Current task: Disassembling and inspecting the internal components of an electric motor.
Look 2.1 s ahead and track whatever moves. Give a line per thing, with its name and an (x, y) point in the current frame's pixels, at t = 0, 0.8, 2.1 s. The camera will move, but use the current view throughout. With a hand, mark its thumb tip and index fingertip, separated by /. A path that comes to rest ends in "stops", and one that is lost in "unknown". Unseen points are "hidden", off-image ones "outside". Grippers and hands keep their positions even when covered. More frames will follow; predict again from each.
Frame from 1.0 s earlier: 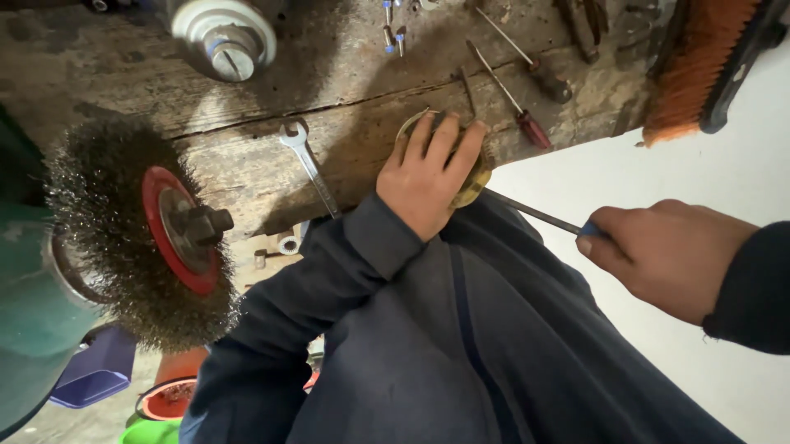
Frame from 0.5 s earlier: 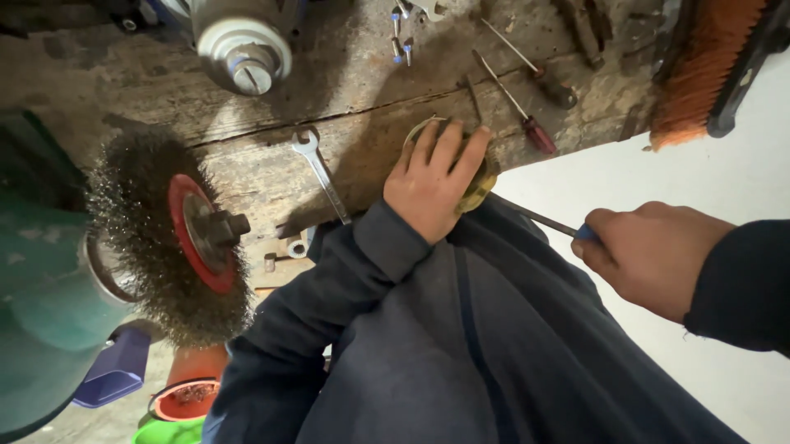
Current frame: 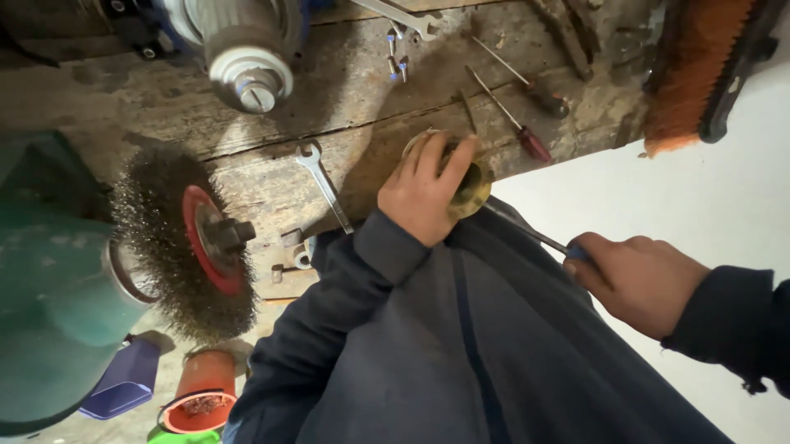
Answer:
right hand: (573, 268)/(588, 266) (560, 273)/(557, 256) (555, 273)/(550, 252)

